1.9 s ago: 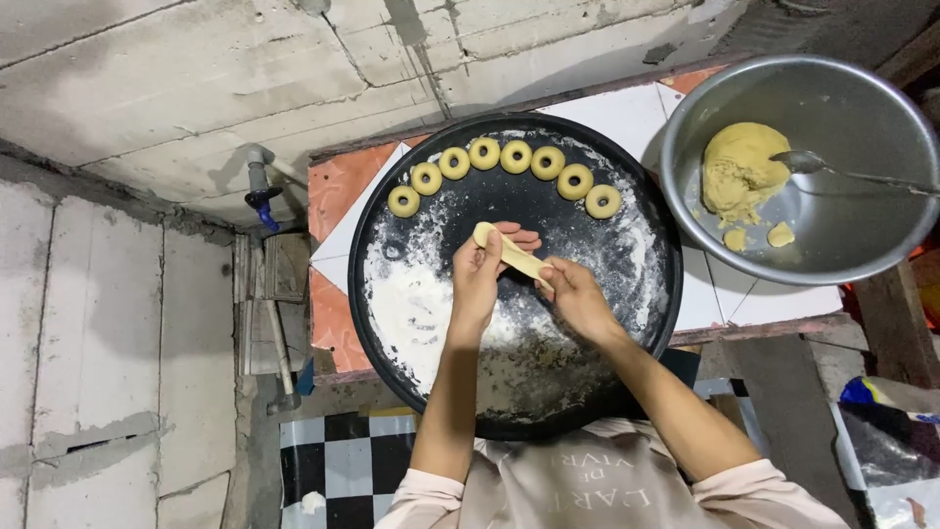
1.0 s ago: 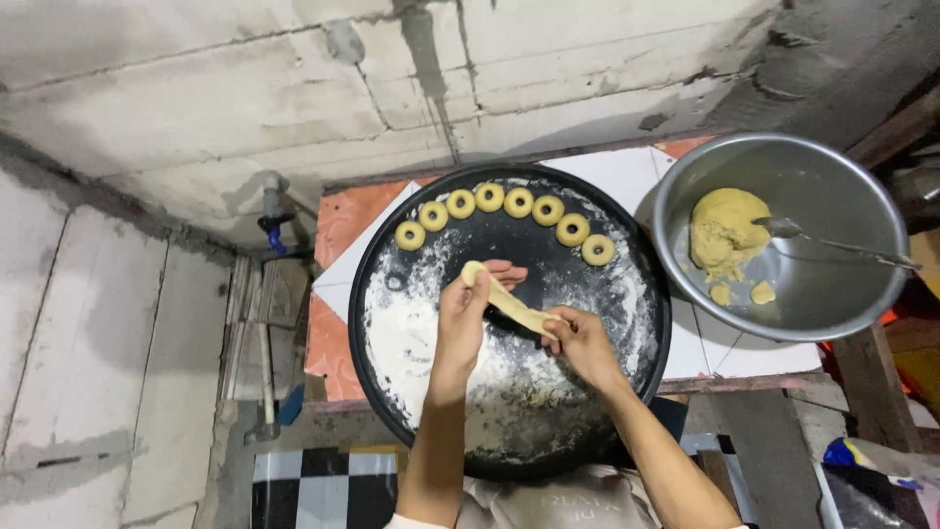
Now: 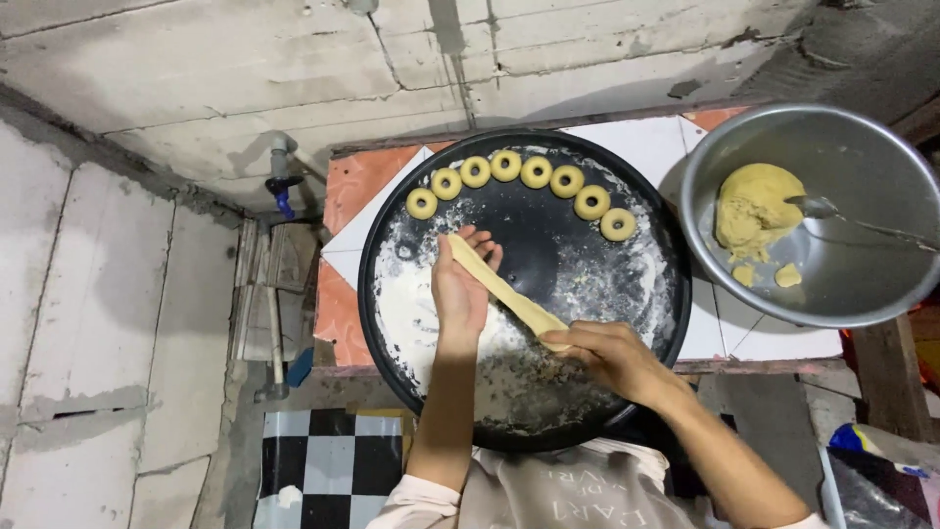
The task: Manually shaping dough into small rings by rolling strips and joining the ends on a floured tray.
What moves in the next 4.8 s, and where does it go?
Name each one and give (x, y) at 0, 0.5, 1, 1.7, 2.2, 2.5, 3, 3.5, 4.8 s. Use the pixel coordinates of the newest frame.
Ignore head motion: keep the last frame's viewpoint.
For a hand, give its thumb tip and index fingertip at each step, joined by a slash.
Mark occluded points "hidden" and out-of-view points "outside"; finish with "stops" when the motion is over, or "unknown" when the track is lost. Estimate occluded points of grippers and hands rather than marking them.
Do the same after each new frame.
small piece of pale yellow dough: (507, 294) (520, 280) (525, 283) (528, 293) (519, 271) (515, 283) stops
left hand: (440, 235)/(471, 228) (489, 251)/(535, 245) (514, 263)/(541, 260) (513, 251)/(552, 264) (517, 257)/(541, 271) (515, 261)/(534, 268) (521, 267)/(529, 260) (519, 265)/(511, 247) (475, 261)/(456, 229)
right hand: (562, 351)/(534, 336) (514, 281)/(509, 278) (539, 253)/(543, 226) (515, 283)/(507, 297) (515, 287)/(509, 297) (514, 287)/(503, 289) (520, 286)/(518, 297) (526, 275)/(519, 299) (545, 290)/(534, 255)

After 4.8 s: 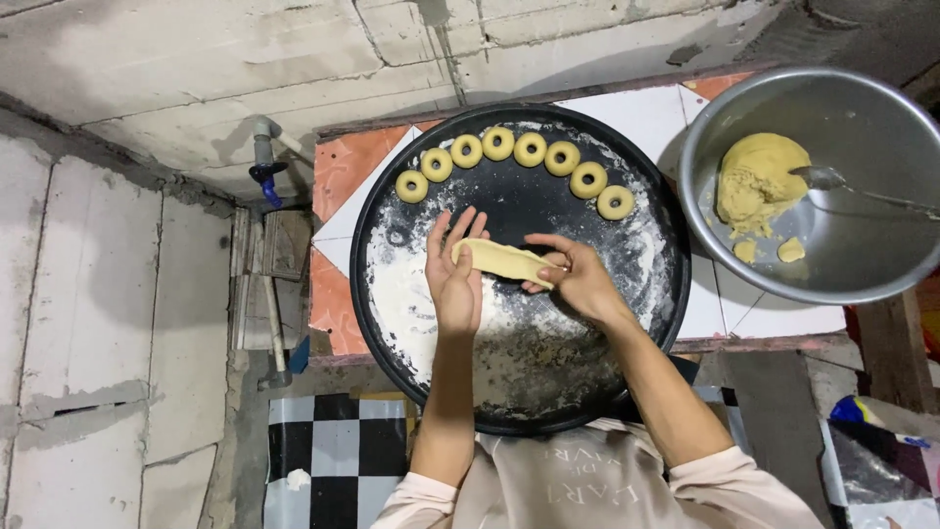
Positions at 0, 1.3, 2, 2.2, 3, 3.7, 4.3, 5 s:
small piece of pale yellow dough: (504, 262) (529, 274) (521, 264) (523, 270) (530, 246) (518, 261) (513, 263) (500, 257)
left hand: (466, 245)/(445, 212) (539, 263)/(534, 225) (521, 255)/(496, 215) (525, 242)/(544, 268) (520, 247)/(535, 264) (530, 253)/(525, 240) (491, 236)/(515, 232) (479, 235)/(498, 225)
right hand: (539, 273)/(527, 236) (528, 261)/(532, 254) (506, 274)/(506, 283) (516, 276)/(519, 298) (529, 258)/(516, 251) (517, 285)/(509, 277) (507, 275)/(508, 291) (517, 266)/(507, 283)

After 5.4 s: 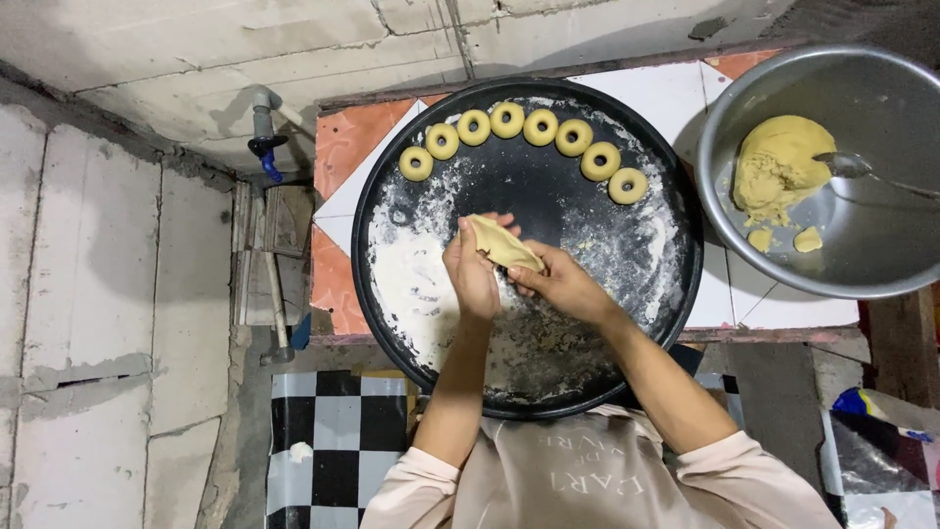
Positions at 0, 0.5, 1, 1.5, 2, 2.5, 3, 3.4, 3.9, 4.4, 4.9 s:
small piece of pale yellow dough: (502, 244) (507, 257) (488, 246) (520, 234) (492, 235) (482, 234) (491, 237) (478, 260) (502, 258) (485, 261) (532, 215)
left hand: (464, 219)/(493, 215) (467, 222)/(500, 225) (441, 219)/(481, 205) (530, 238)/(531, 214) (484, 221)/(499, 213) (473, 224)/(500, 229) (490, 228)/(497, 217) (430, 217)/(463, 257) (496, 227)/(472, 205) (427, 223)/(476, 192) (486, 218)/(491, 206)
right hand: (505, 271)/(507, 266) (517, 264)/(508, 261) (515, 284)/(492, 271) (533, 253)/(536, 221) (538, 250)/(534, 229) (534, 257)/(524, 244) (536, 254)/(527, 238) (526, 254)/(522, 235) (515, 280)/(519, 233) (476, 288)/(461, 237) (529, 199)/(516, 194)

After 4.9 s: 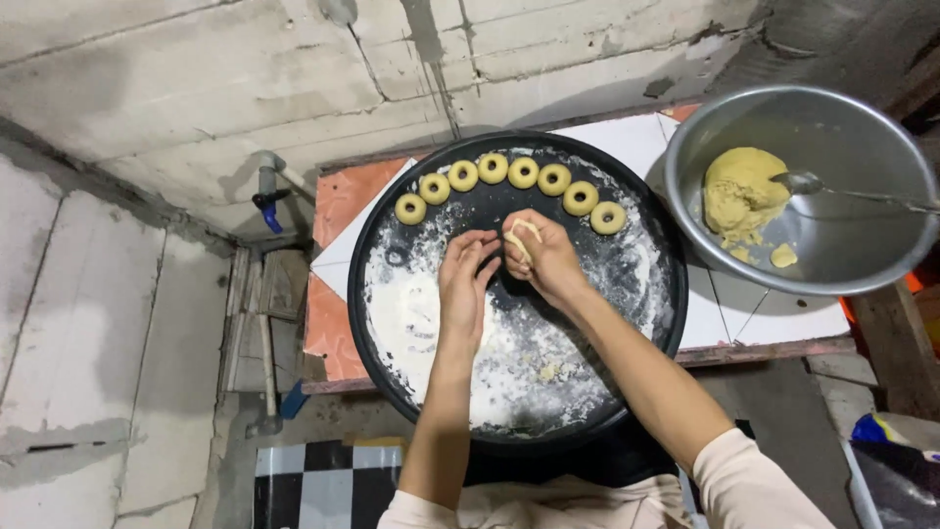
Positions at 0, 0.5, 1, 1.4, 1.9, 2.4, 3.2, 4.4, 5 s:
small piece of pale yellow dough: (520, 240) (528, 232) (525, 224) (535, 233) (535, 250) (520, 239) (485, 255) hidden hidden
left hand: (477, 243)/(481, 234) (476, 242)/(478, 235) (477, 219)/(475, 216) (488, 223)/(488, 222) (514, 232)/(500, 214) (536, 238)/(538, 223) (473, 227)/(454, 224) (528, 263)/(489, 192) (543, 283)/(502, 186)
right hand: (515, 225)/(503, 221) (527, 223)/(519, 206) (518, 214)/(523, 187) (539, 203)/(524, 212) (537, 228)/(550, 192) (576, 186)/(542, 171) (516, 246)/(506, 225) (528, 220)/(529, 165) (550, 209)/(532, 164)

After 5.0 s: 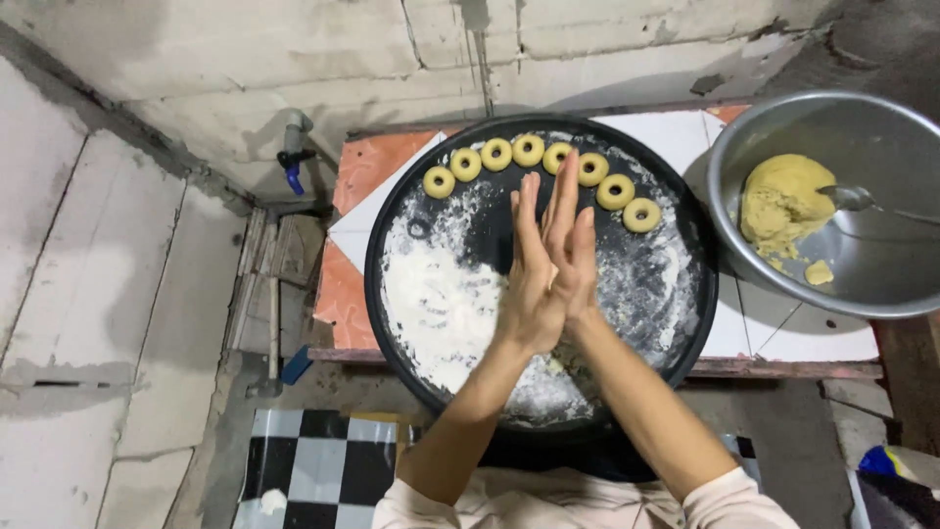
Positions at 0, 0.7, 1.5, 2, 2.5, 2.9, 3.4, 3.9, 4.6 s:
small piece of pale yellow dough: hidden hidden (566, 296) (571, 276) (591, 271) (562, 261) (573, 223) (518, 207) (525, 247)
left hand: (580, 271)/(542, 166) (569, 263)/(528, 181) (561, 279)/(537, 177) (550, 343)/(578, 195) (556, 405)/(577, 240) (535, 299)/(572, 199) (570, 270)/(564, 201) (531, 216)/(512, 188) (523, 219)/(531, 226)
right hand: (588, 197)/(574, 148) (552, 223)/(553, 164) (607, 262)/(609, 192) (586, 278)/(604, 208) (643, 210)/(664, 157) (562, 297)/(562, 230) (599, 180)/(620, 125) (530, 233)/(524, 208) (517, 249)/(503, 236)

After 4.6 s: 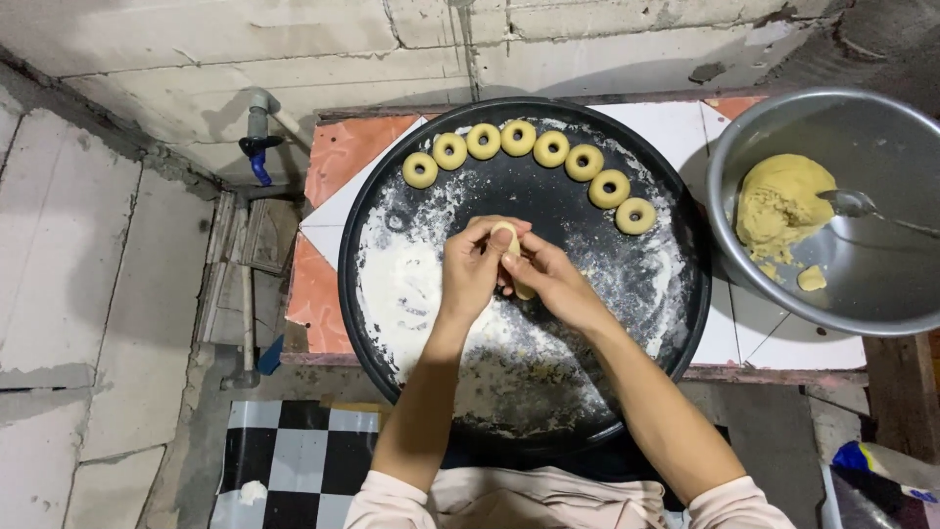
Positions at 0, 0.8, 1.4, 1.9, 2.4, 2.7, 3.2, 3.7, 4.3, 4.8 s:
small piece of pale yellow dough: (513, 256) (531, 240) (521, 229) (511, 226) (494, 227) (507, 219) (498, 225) (485, 227) (458, 224) (458, 227)
left hand: (511, 226)/(520, 232) (523, 223)/(539, 241) (525, 225)/(540, 234) (524, 225)/(534, 218) (511, 223)/(519, 210) (522, 226)/(529, 205) (507, 226)/(504, 197) (528, 247)/(473, 185) (474, 215)/(409, 177) (460, 211)/(404, 178)
right hand: (505, 259)/(489, 242) (525, 243)/(515, 271) (518, 240)/(508, 272) (517, 243)/(501, 263) (506, 246)/(493, 272) (530, 239)/(514, 264) (521, 252)/(514, 269) (517, 239)/(500, 252) (500, 253)/(499, 275) (509, 271)/(488, 236)

